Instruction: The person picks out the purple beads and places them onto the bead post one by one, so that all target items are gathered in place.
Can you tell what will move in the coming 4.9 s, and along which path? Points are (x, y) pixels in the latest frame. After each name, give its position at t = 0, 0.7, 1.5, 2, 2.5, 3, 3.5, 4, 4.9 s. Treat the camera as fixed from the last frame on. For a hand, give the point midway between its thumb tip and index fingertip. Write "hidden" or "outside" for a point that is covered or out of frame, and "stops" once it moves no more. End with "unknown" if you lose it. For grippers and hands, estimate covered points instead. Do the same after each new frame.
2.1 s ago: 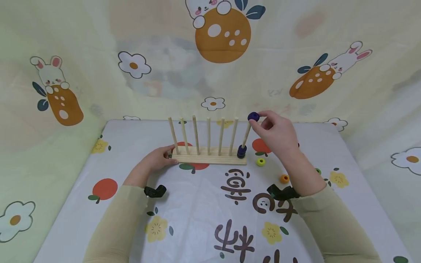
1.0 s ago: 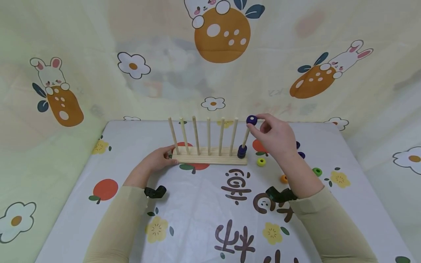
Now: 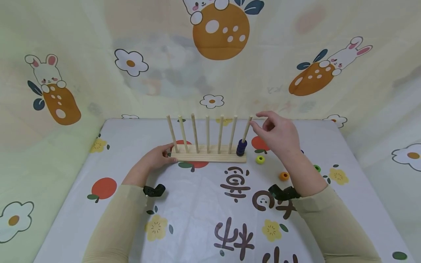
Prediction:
purple bead: (300, 152) (300, 152) (300, 152) (300, 152) (298, 153) (300, 149) (296, 143) (287, 134) (264, 116)
right hand: (259, 120) (276, 128) (300, 142) (305, 153) (303, 156) (305, 152) (300, 145) (290, 136) (269, 118)

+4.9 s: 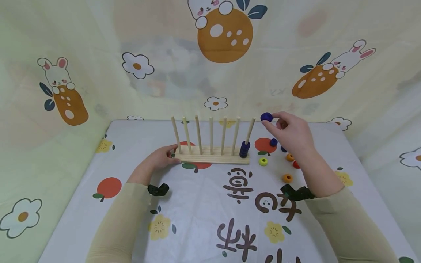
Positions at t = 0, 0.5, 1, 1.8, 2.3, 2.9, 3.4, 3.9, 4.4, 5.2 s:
purple bead: (266, 118) (261, 115) (257, 115) (253, 120) (254, 120) (246, 141) stops
right hand: (272, 120) (265, 118) (262, 118) (259, 121) (259, 122) (261, 124) (267, 127) (286, 131) (300, 139) (303, 146)

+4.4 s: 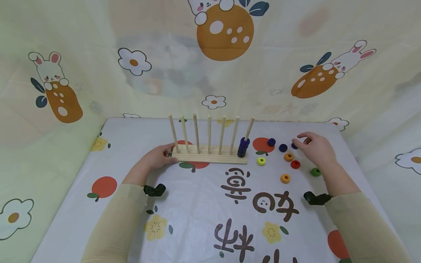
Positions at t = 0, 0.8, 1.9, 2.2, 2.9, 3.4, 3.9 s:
purple bead: (295, 145) (295, 144) (296, 142) (295, 140) (286, 134) (276, 128) (269, 122)
right hand: (298, 139) (301, 146) (301, 144) (299, 142) (290, 135) (281, 130) (274, 123)

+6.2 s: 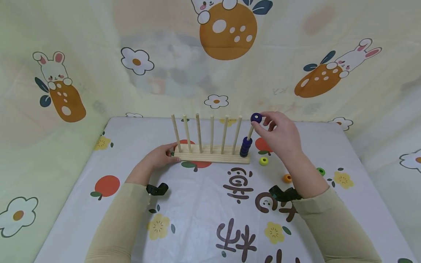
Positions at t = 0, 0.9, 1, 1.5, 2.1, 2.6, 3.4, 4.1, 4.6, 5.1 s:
purple bead: (256, 118) (248, 137) stops
purple bead: (285, 148) (285, 148) (285, 148) (285, 148) (285, 148) (286, 146) (285, 147) (290, 143) (287, 140) (281, 130)
right hand: (260, 120) (266, 123) (267, 124) (278, 132) (291, 143) (289, 148) (289, 148) (293, 144) (290, 140) (285, 131)

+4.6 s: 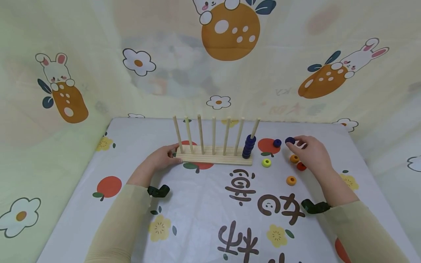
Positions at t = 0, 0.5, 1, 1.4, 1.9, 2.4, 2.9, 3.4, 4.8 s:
purple bead: (290, 141) (284, 132) (282, 120) (273, 115) (262, 116) (258, 118) (253, 131) stops
right hand: (293, 142) (288, 132) (287, 121) (279, 116) (267, 117) (263, 121) (263, 120) (268, 121) (281, 139)

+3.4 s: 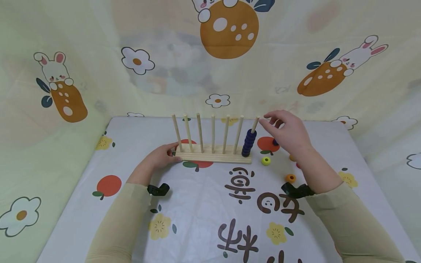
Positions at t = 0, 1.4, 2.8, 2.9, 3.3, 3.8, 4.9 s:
purple bead: (275, 142) (275, 142) (275, 137) (275, 137) (273, 135) (271, 128) (259, 115)
right hand: (267, 119) (281, 138) (280, 139) (280, 138) (279, 137) (277, 130) (265, 118)

